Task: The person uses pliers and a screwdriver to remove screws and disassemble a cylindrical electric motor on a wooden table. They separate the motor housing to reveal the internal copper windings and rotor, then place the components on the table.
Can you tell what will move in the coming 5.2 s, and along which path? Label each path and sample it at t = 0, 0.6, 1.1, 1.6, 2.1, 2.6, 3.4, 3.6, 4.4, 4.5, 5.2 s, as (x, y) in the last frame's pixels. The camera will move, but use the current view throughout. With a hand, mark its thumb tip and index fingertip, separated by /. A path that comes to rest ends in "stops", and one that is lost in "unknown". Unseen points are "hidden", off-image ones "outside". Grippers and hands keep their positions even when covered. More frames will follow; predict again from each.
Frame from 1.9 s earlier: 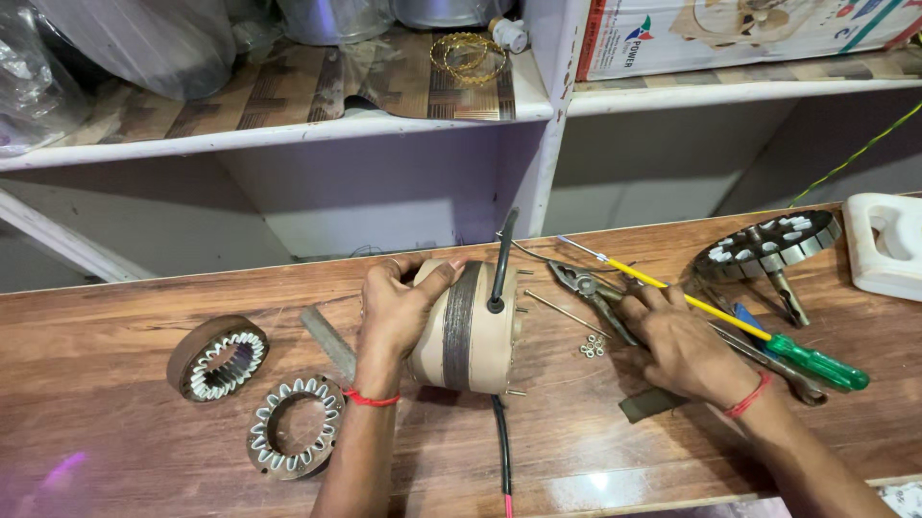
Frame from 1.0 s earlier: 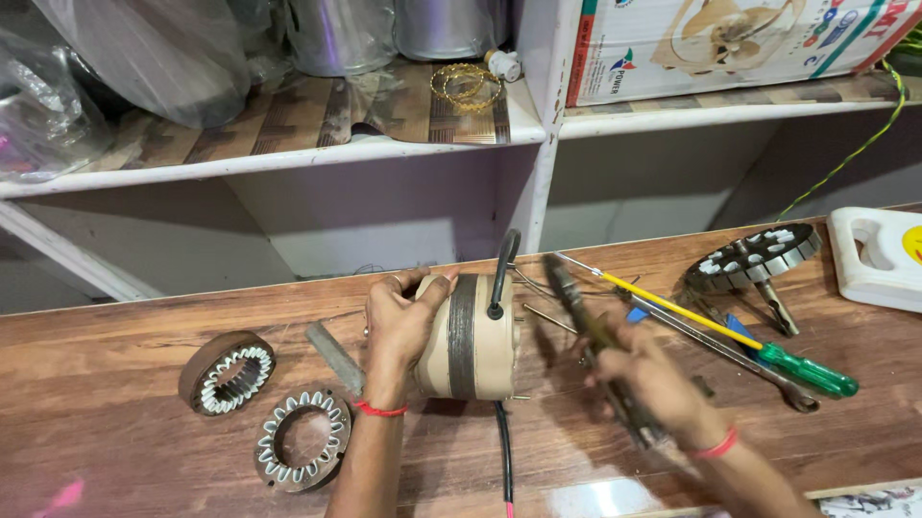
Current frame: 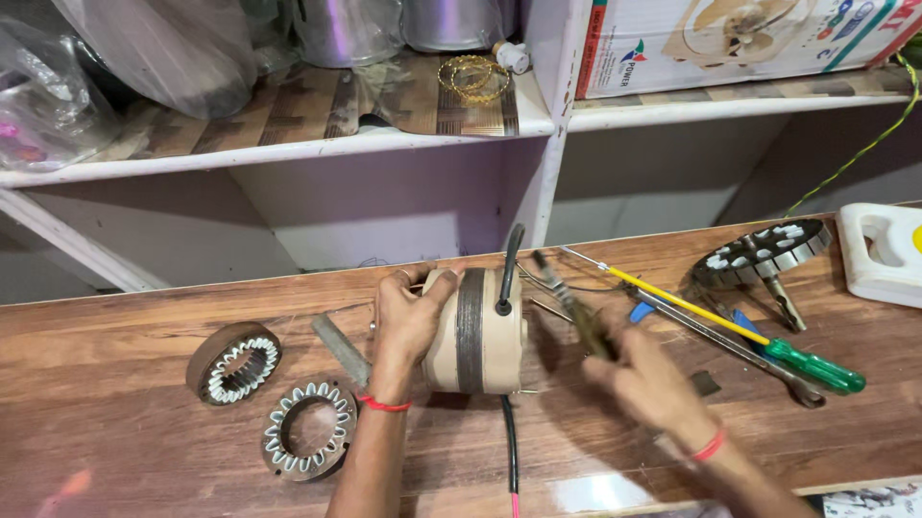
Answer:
metal combination pliers: (585, 322) (616, 313) (632, 297) stops
left hand: (449, 273)/(436, 273) (435, 268)/(439, 274) (416, 264)/(419, 274) (405, 260)/(397, 273) (422, 274)/(423, 268) (399, 281)/(404, 271) (403, 281)/(416, 271) (422, 286)/(432, 273) (425, 277)/(422, 291) (425, 277)/(421, 287) (429, 265)/(425, 283)
right hand: (587, 365)/(591, 333) (630, 357)/(639, 311) (552, 306)/(554, 291) (551, 311)/(554, 300) (552, 319)/(552, 301) (553, 321)/(551, 303) (543, 303)/(540, 280) (524, 338)/(508, 265) (501, 365)/(500, 267) (505, 363)/(502, 266) (506, 365)/(518, 257)

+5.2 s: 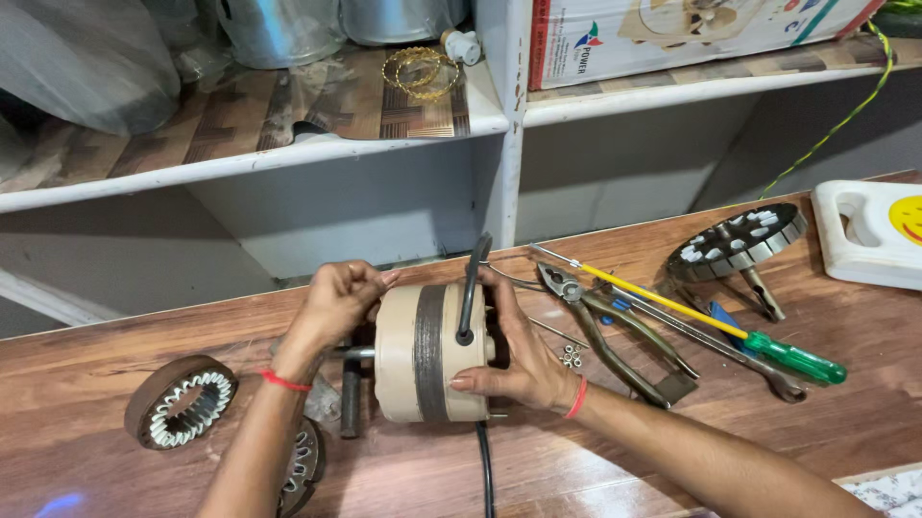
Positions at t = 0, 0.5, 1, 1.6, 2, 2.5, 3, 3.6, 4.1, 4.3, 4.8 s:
long thin metal screw: hidden hidden hidden hidden hidden hidden (364, 292) (362, 295) (362, 292) (311, 307) (507, 356)
left hand: (386, 277)/(383, 296) (372, 287)/(377, 300) (380, 284)/(383, 300) (379, 282)/(380, 301) (374, 292)/(378, 295) (381, 285)/(384, 299) (374, 291)/(377, 288) (347, 277)/(364, 287) (337, 290)/(343, 291) (261, 294)/(267, 289) (471, 357)/(479, 336)
right hand: (461, 391)/(473, 267) (469, 382)/(486, 260) (470, 384)/(486, 261) (467, 385)/(484, 260) (467, 384)/(483, 260) (466, 384)/(478, 261) (469, 381)/(477, 261) (462, 379)/(478, 259) (469, 378)/(480, 264) (467, 379)/(483, 264) (547, 368)/(538, 349)

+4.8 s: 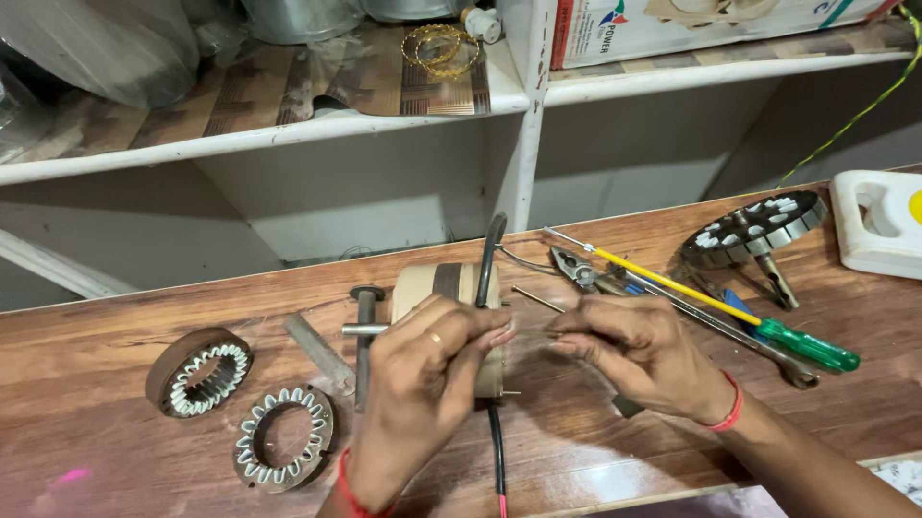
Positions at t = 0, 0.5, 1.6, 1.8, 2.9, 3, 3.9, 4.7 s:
beige cylindrical electric motor: (447, 314) (444, 333) (453, 329) stops
long thin metal screw: (530, 331) (541, 295) hidden hidden hidden hidden hidden hidden
left hand: (496, 330)/(505, 309) (383, 311)/(388, 288) (397, 326)/(404, 324) (379, 328)/(388, 319) (344, 343)/(351, 340) (349, 346)/(358, 339) (412, 301)/(409, 298) (380, 280)/(378, 280)
right hand: (568, 345)/(559, 327) (575, 313)/(581, 302) (535, 312)/(524, 296) (530, 318)/(518, 300) (520, 311)/(513, 297) (520, 314)/(513, 298) (513, 309)/(519, 300) (517, 294)/(526, 284)

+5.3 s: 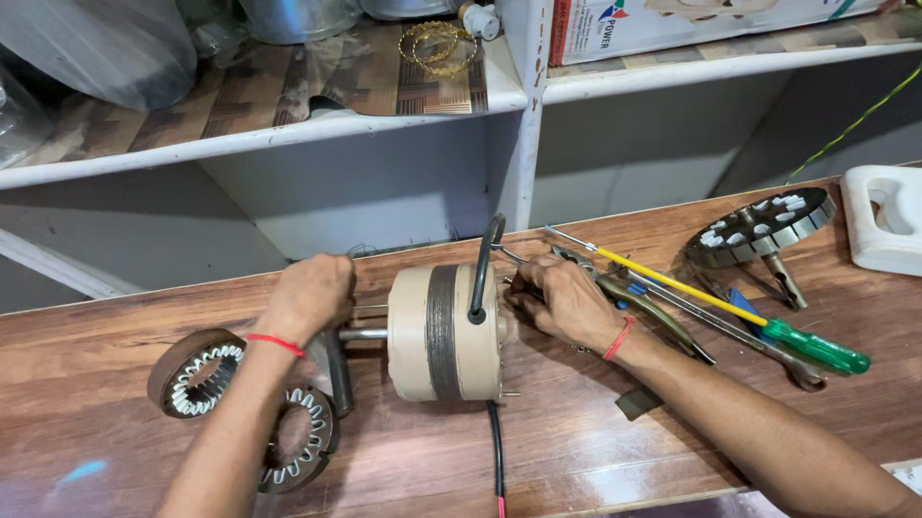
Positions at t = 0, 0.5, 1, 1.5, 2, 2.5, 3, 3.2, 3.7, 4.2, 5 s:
metal combination pliers: (606, 283) (606, 283) (606, 283) (606, 283) (606, 283) (606, 283) (606, 283) (606, 283) (601, 299) (579, 387) (593, 352)
long thin metal screw: (369, 307) (290, 227) (553, 272) (545, 281) (536, 312) stops
large dark metal bolt: (337, 366) (359, 359) stops
left hand: (343, 291)/(337, 287) (236, 255)/(226, 252) (513, 264)/(501, 267) (383, 281)/(370, 247) (390, 379)/(393, 352) (397, 389)/(404, 380) (399, 403)/(408, 399) (434, 408)/(418, 393) (452, 375)/(386, 342) (459, 358)/(390, 328) (453, 358)/(389, 327)
right hand: (521, 299)/(523, 290) (540, 249)/(537, 239) (563, 290)/(555, 284) (573, 291)/(571, 286) (541, 402)/(535, 388) (517, 410)/(532, 404) (537, 397)/(521, 389) (552, 372)/(538, 351) (615, 353)/(630, 311) (589, 433)/(586, 405) (604, 406)/(607, 371)

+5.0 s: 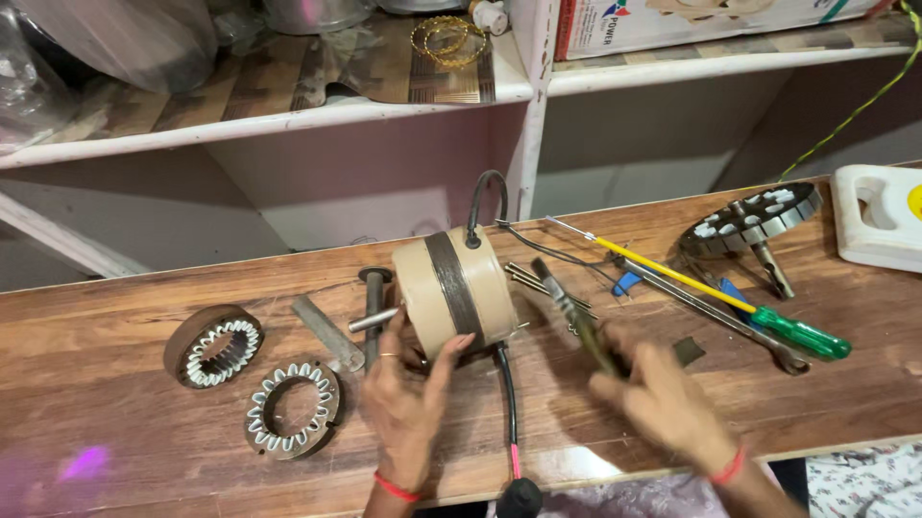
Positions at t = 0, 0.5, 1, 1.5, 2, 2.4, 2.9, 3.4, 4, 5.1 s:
beige cylindrical electric motor: (455, 292) (445, 308) (454, 312) (446, 303) (446, 303) (446, 303) (446, 303) (446, 303) (444, 308) (460, 302)
metal combination pliers: (588, 331) (600, 286) (600, 273) stops
long thin metal screw: (523, 327) (523, 327) (511, 356) (454, 360) (409, 363) (384, 349) (322, 342) (484, 313) (528, 261) hidden
large dark metal bolt: (373, 328) (373, 328) (373, 328) (373, 328) (373, 328) (343, 312) (387, 315) stops
left hand: (454, 335)/(392, 306) (437, 375)/(416, 379) (437, 386)/(421, 365) (408, 394)/(407, 381) (356, 394)/(396, 372) (349, 383)/(358, 363) (252, 392)/(259, 354) (499, 373)/(497, 349) (423, 228)/(453, 219) (460, 352)/(431, 207)
right hand: (598, 383)/(601, 351) (615, 329)/(629, 292) (523, 366)/(523, 347) (519, 367)/(520, 335) (521, 346)/(512, 309) (521, 338)/(520, 306) (522, 321)/(517, 298) (546, 371)/(538, 341) (550, 286)/(564, 279) (489, 354)/(484, 233)

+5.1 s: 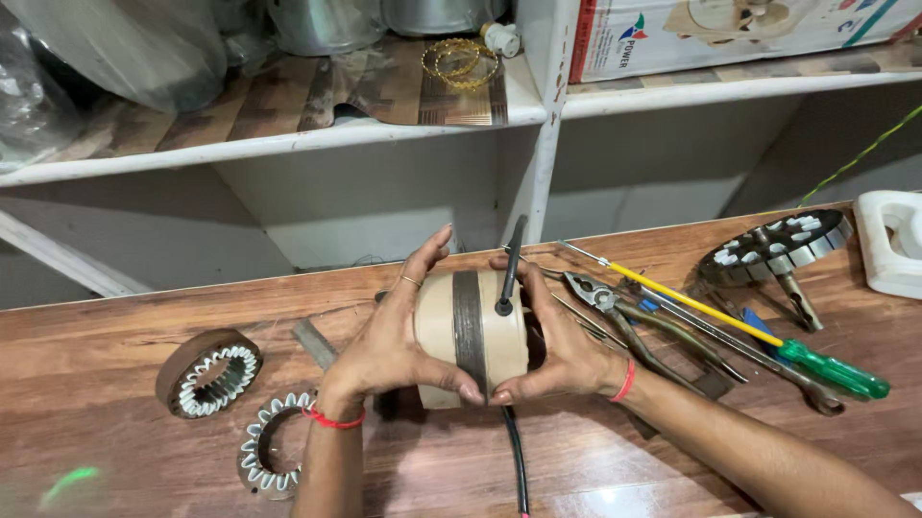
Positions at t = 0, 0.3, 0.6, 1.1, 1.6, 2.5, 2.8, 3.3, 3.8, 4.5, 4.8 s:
beige cylindrical electric motor: (470, 335) (478, 330) (490, 327) (484, 330) (491, 327) (502, 320) (495, 317) (488, 305) (500, 305) (518, 314) (522, 328)
metal combination pliers: (618, 312) (618, 312) (618, 312) (618, 312) (618, 312) (618, 312) (618, 312) (618, 312) (628, 322) (754, 304) (644, 288)
left hand: (469, 392)/(442, 231) (485, 375)/(451, 232) (451, 390)/(432, 243) (323, 250)/(369, 243) (306, 271)/(329, 254) (505, 375)/(446, 283) (485, 364)/(441, 267) (476, 345)/(460, 245) (489, 329)/(483, 248) (527, 358)/(497, 261) (539, 370)/(462, 224)
right hand: (501, 396)/(498, 260) (510, 389)/(501, 254) (525, 384)/(507, 252) (514, 399)/(511, 258) (525, 380)/(515, 254) (545, 355)/(520, 251) (534, 369)/(517, 254) (537, 373)/(518, 272) (661, 389)/(648, 321) (810, 366)/(801, 305) (705, 348)/(653, 235)

